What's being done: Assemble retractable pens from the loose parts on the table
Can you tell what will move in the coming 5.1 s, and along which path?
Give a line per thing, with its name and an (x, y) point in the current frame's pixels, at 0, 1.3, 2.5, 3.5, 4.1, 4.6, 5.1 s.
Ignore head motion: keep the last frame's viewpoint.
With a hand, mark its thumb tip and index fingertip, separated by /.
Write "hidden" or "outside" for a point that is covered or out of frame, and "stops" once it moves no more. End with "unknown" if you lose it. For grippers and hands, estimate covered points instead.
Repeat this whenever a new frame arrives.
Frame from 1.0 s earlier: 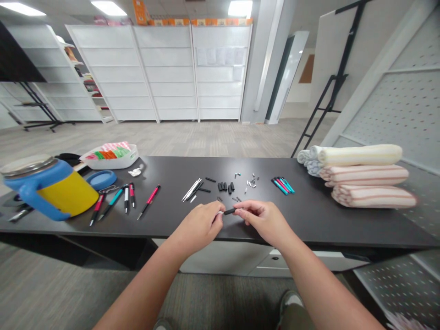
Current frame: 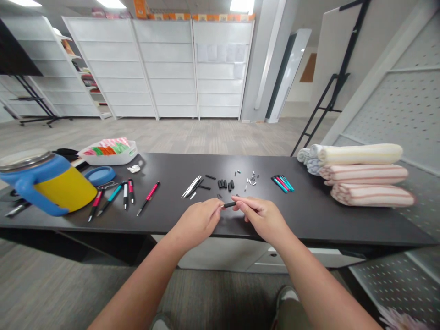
white pen refill: (217, 208) (208, 207) hidden (186, 181) (200, 193) (214, 198) (212, 200)
black pen barrel tube: (230, 204) (222, 195) (223, 184) (211, 201) (211, 201) hidden hidden
black pen barrel tube: (204, 188) (204, 188) hidden (205, 182) (228, 189) (236, 187) (236, 189)
right hand: (239, 204)/(230, 200) (224, 197)/(229, 189) (225, 188)/(227, 182) (210, 187)/(211, 187) (225, 193)/(227, 192) (233, 189)/(233, 186) (234, 189)/(234, 188)

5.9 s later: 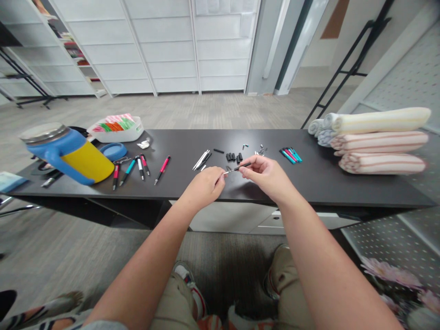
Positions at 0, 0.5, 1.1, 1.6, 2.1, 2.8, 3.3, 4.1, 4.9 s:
black pen barrel tube: (241, 167) (232, 174) (232, 176) stops
left hand: (223, 177)/(228, 180) (223, 182)/(232, 173) (227, 183)/(234, 173) (227, 183)/(230, 180) (227, 182)/(231, 178) (229, 184)/(229, 183) (229, 184)/(230, 181) (230, 185)/(231, 179) (226, 182)/(228, 179)
right hand: (239, 170)/(240, 167) (230, 178)/(231, 178) (234, 178)/(236, 182) (233, 179)/(238, 188) (236, 181)/(234, 180) (232, 180)/(234, 188) (236, 181)/(236, 184) (235, 181)/(235, 187) (233, 181)/(233, 181)

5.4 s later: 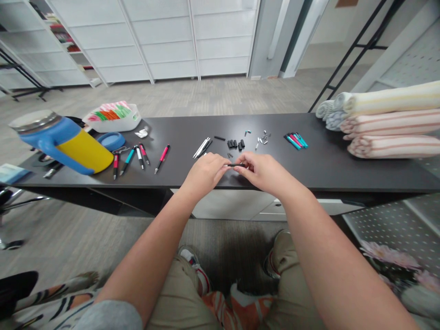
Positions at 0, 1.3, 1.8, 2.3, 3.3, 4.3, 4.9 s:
left hand: (229, 169)/(230, 167) (230, 169)/(230, 165) (230, 169)/(227, 168) (230, 169)/(225, 173) stops

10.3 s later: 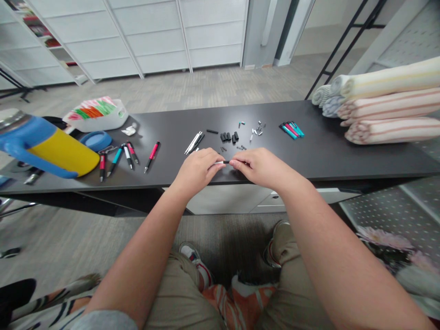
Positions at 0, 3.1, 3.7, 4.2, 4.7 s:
white pen refill: (219, 162) (201, 149) (207, 154) (211, 155) (200, 150)
black pen barrel tube: (228, 162) (209, 140) (215, 148) (218, 149) (207, 142)
left hand: (224, 166)/(223, 164) (205, 149)/(207, 151) (212, 153)/(212, 157) (215, 156)/(215, 158) (202, 147)/(210, 147)
right hand: (232, 164)/(236, 172) (283, 131)/(282, 122) (264, 135)/(260, 133) (264, 135)/(262, 137) unknown

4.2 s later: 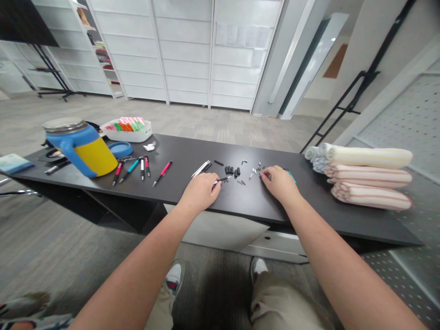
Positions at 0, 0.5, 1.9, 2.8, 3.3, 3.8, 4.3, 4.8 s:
black pen barrel tube: (223, 179) (217, 172) (229, 188) (232, 194) (232, 194) (234, 192) stops
silver pen tip: (261, 173) hidden (243, 186) (237, 194) hidden hidden hidden (238, 189)
left hand: (220, 184)/(219, 186) (212, 175)/(218, 176) (230, 192)/(221, 194) (231, 197)/(223, 198) (233, 198)/(224, 198) (232, 197)/(233, 192) stops

